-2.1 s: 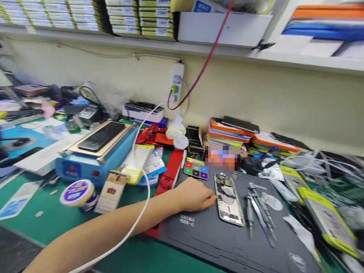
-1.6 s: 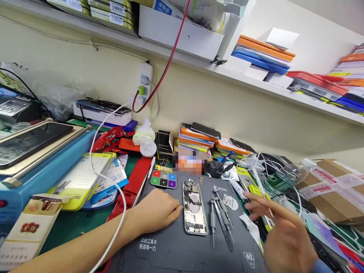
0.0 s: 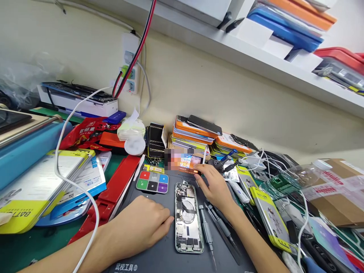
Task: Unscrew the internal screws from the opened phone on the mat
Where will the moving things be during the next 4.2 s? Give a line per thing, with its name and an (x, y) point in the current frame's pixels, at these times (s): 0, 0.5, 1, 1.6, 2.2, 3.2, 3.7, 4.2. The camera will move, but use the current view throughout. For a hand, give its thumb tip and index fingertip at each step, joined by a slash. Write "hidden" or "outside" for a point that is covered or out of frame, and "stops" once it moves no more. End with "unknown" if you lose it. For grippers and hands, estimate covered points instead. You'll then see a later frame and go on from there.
white cigarette: (205, 156) (211, 157) (211, 157) (211, 156) (216, 156) (223, 185) (224, 186) (228, 185)
right hand: (196, 174)/(193, 169) (195, 174)/(192, 161) (195, 175)/(192, 160) (197, 174)/(192, 161) (201, 175)/(194, 162) (210, 198)/(206, 182) (208, 201)/(205, 183) (210, 201)/(209, 182)

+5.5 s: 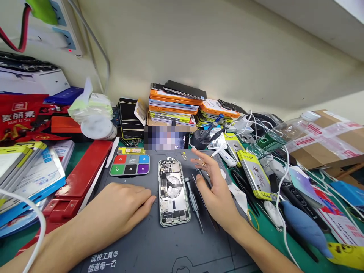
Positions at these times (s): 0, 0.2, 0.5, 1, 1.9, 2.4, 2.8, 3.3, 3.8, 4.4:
white cigarette: (214, 155) (214, 153) (214, 154) (214, 154) (225, 153) (227, 152) (226, 151) (238, 145) (243, 142) (244, 142)
metal tweezers: hidden hidden hidden hidden hidden hidden (205, 194) (213, 194) (242, 206) hidden
right hand: (199, 173)/(194, 151) (198, 173)/(193, 151) (197, 172)/(192, 153) (196, 174)/(190, 155) (197, 175)/(194, 154) (197, 172)/(202, 149) (197, 174)/(203, 150) (211, 161)/(223, 137) (215, 160)/(225, 136) (210, 163)/(212, 139)

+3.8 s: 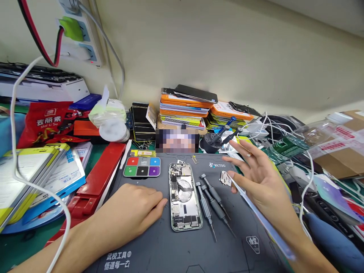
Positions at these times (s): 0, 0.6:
right hand: (229, 166)/(239, 141) (223, 168)/(225, 143)

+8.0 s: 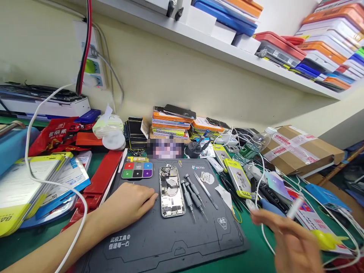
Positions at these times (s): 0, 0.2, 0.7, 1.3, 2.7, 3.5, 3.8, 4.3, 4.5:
white cigarette: (294, 209) (234, 153) (214, 159) (213, 160) (204, 165) (210, 161) (208, 163) stops
left hand: (155, 194)/(145, 206) (154, 193)/(146, 206) (154, 196)/(146, 210) (157, 199)/(150, 209) (153, 192)/(153, 199) stops
right hand: (286, 229)/(277, 218) (212, 171)/(212, 155) (198, 174)/(198, 160) (199, 175)/(196, 162) (192, 181)/(187, 165) (195, 175)/(194, 160) (194, 176)/(193, 161) stops

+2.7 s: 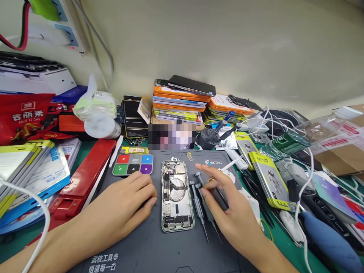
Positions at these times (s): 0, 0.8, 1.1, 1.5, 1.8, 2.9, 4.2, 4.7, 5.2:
white cigarette: (227, 167) (238, 162) (234, 163) (231, 165) (232, 165) (235, 168) stops
right hand: (207, 187)/(201, 165) (211, 180)/(212, 157) (209, 180)/(209, 158) (208, 182)/(208, 159) (208, 182)/(208, 159) (208, 183)/(209, 155) stops

